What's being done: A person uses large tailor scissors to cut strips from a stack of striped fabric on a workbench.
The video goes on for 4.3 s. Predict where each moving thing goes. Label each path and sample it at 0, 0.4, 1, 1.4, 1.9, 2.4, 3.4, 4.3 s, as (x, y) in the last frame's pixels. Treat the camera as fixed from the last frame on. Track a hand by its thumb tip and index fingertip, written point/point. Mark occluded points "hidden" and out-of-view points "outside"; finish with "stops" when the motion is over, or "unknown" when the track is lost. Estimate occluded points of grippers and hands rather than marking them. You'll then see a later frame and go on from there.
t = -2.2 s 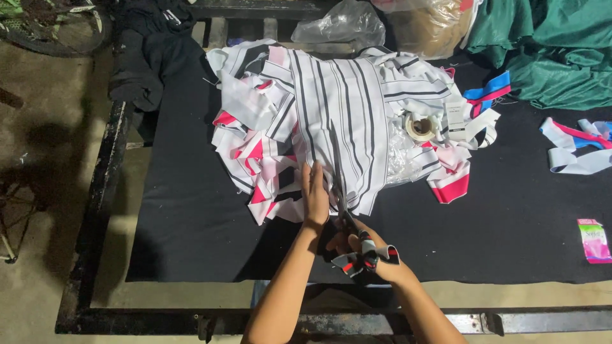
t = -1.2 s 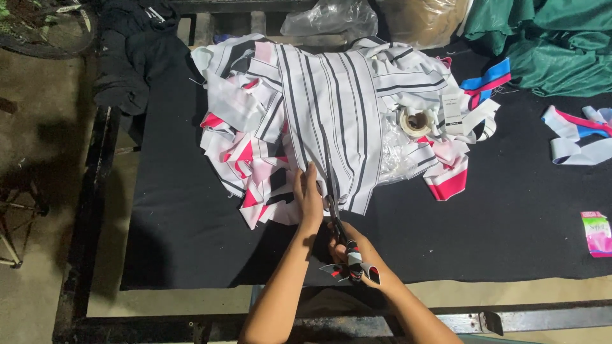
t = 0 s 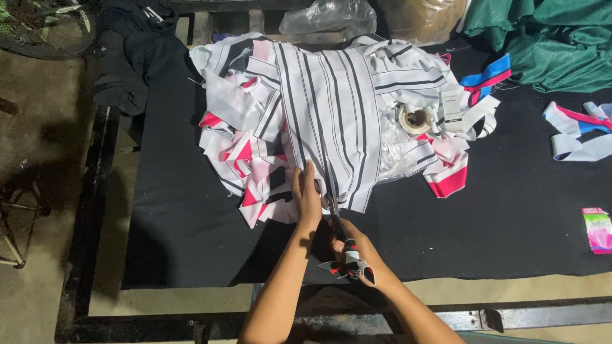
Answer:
left hand: (308, 166)/(308, 163) (307, 167)/(298, 166) (309, 168)/(298, 167) (306, 167)/(294, 167) (305, 167)/(295, 165) (305, 167)/(296, 165) (309, 169)/(301, 165) (308, 170)/(301, 166)

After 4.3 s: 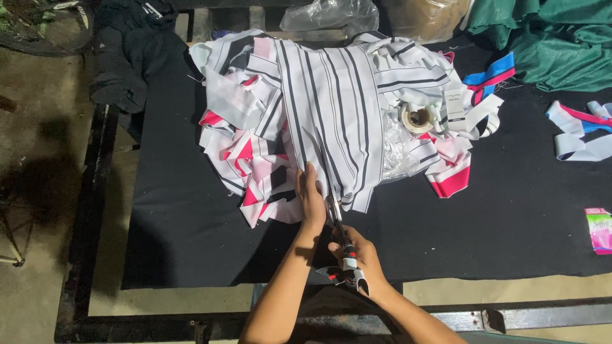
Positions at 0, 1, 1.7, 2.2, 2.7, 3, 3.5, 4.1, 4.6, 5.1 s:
large tailor scissors: (336, 209) (335, 209) (335, 210) (336, 214) (388, 262) (427, 191) (441, 134) (445, 142) stops
left hand: (310, 170)/(302, 165) (309, 170)/(301, 165) (308, 170)/(304, 165) (309, 169)/(306, 162) (300, 165)/(290, 167) (300, 162)/(298, 158) (310, 160)/(294, 159) (317, 164)/(298, 155) (319, 161)/(310, 158) (314, 185)/(309, 194)
right hand: (330, 244)/(329, 235) (328, 242)/(329, 237) (330, 243)/(329, 239) (332, 248)/(327, 236) (408, 305)/(403, 296) (429, 240)/(433, 227) (428, 171)/(445, 163) (433, 175)/(449, 163) (358, 195)/(356, 184) (396, 208)/(388, 212)

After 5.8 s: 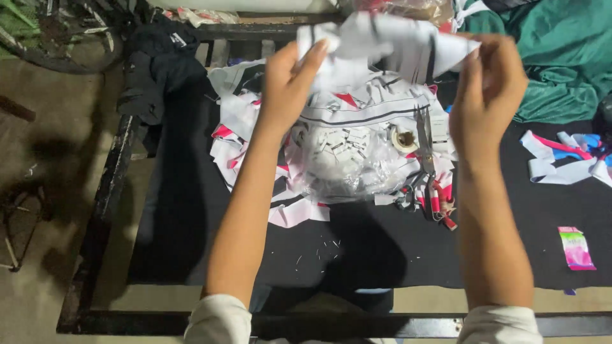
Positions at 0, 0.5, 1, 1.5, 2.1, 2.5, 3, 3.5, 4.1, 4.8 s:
white fabric panel with black stripes: (378, 46) (333, 142) stops
left hand: (324, 54)/(303, 79) (306, 174)/(300, 177) (311, 179)/(308, 181) (310, 176)/(307, 189) (316, 172)/(312, 172) (314, 171)/(311, 170) (315, 171)/(311, 170) (320, 174)/(315, 173) (317, 175)/(313, 173) (308, 169)/(306, 167)
right hand: (471, 53)/(459, 56) (380, 183)/(372, 176) (372, 189)/(370, 187) (363, 193)/(365, 192) (358, 190)/(361, 190) (359, 191)/(362, 190) (370, 189)/(363, 187) (372, 189)/(362, 189) (370, 193)/(360, 189) (368, 196)/(360, 193)

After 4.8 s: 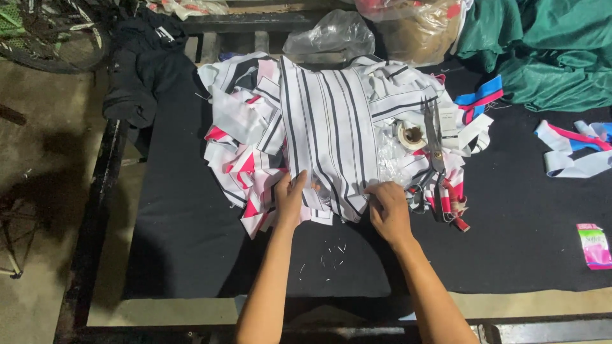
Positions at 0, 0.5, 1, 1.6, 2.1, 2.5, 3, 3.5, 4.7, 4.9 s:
large tailor scissors: (436, 158) (436, 158) (437, 158) (437, 161) (433, 172) (444, 153) (365, 220) (338, 234) (324, 207) (329, 208)
left hand: (307, 171)/(305, 168) (310, 171)/(305, 167) (311, 172)/(305, 168) (315, 172)/(309, 168) (306, 170)/(306, 171) (302, 170)/(299, 174) (301, 168)/(299, 167) (301, 169)/(306, 167) (300, 172)/(302, 183) (300, 172)/(301, 186)
right hand: (373, 197)/(364, 194) (428, 187)/(429, 181) (431, 197)/(443, 193) (424, 201)/(441, 193) (423, 198)/(428, 198) (424, 199)/(417, 194) (399, 253)/(357, 262) (366, 284)/(369, 285) (338, 244)/(329, 248) (340, 241)/(329, 243)

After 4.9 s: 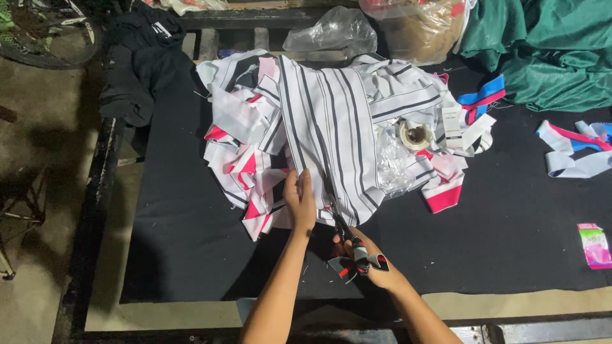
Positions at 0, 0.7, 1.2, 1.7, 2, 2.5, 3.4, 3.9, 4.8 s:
left hand: (305, 172)/(305, 187) (307, 170)/(312, 179) (304, 172)/(309, 178) (311, 173)/(297, 175) (311, 174)/(297, 175) (311, 173)/(312, 170) (314, 174)/(310, 169) (313, 174)/(302, 172) (313, 173)/(312, 164)
right hand: (347, 243)/(335, 245) (341, 244)/(331, 246) (345, 254)/(329, 247) (340, 247)/(330, 247) (343, 250)/(329, 241) (345, 249)/(329, 242) (335, 244)/(331, 248) (340, 245)/(334, 250) (335, 240)/(334, 251)

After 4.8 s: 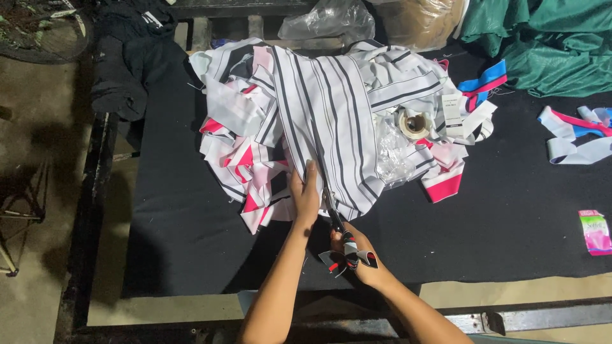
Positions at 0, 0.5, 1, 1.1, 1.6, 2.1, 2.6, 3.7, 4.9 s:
large tailor scissors: (329, 201) (329, 201) (329, 201) (329, 201) (329, 202) (330, 202) (349, 227) (430, 142) (436, 148)
white fabric panel with black stripes: (327, 128) (327, 128) (327, 129) (327, 129) (327, 129) (328, 129) (328, 130) (330, 130) (356, 169)
left hand: (311, 165)/(309, 156) (310, 165)/(308, 155) (310, 165)/(310, 157) (310, 165)/(309, 156) (310, 165)/(309, 155) (309, 165)/(312, 157) (300, 164)/(300, 157) (293, 162)/(288, 158) (324, 203)/(324, 197)
right hand: (334, 232)/(333, 244) (334, 231)/(339, 246) (335, 232)/(340, 246) (335, 231)/(340, 246) (334, 231)/(344, 246) (336, 235)/(340, 244) (372, 281)/(365, 265) (425, 183)/(441, 165) (395, 198)/(398, 213)

